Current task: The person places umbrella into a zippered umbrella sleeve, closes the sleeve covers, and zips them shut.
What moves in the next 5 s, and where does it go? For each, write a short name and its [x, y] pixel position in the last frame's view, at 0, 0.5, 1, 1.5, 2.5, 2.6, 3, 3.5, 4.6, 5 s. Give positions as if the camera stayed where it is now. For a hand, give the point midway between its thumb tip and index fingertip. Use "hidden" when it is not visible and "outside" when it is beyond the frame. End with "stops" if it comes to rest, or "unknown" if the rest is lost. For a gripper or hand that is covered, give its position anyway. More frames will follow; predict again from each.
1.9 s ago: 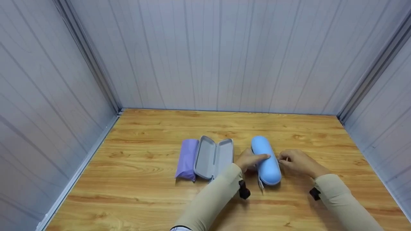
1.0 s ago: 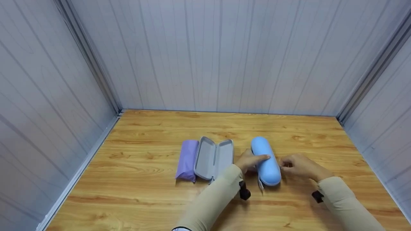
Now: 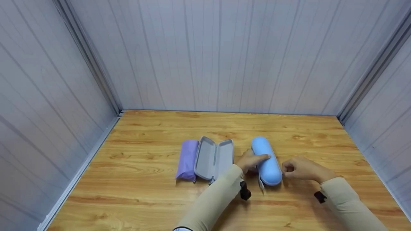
right hand: [285, 173] [286, 176] [284, 175] [286, 177] [283, 183] [282, 184] [279, 186] [275, 188] [273, 187] [280, 178]

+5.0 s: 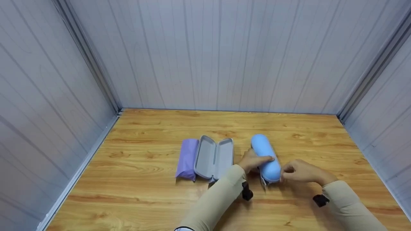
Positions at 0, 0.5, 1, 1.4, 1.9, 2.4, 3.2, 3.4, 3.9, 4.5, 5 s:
left hand: [266, 155] [266, 155] [266, 155] [266, 154] [268, 156] [264, 157] [270, 173] [270, 179] stops
right hand: [280, 177] [275, 156] [270, 147] [266, 147] [265, 147] [264, 148] [265, 150] [265, 150] [265, 148] [268, 145] [265, 144]

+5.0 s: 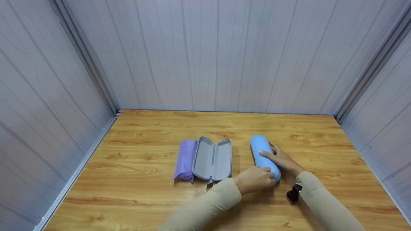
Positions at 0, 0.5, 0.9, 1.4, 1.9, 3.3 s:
left hand: [267, 182] [266, 183] [265, 180] [263, 181] [259, 177] [254, 168]

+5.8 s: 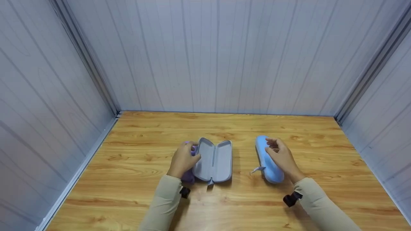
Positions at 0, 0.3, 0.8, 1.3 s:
right hand: [263, 142] [256, 142] [243, 145] [237, 146]

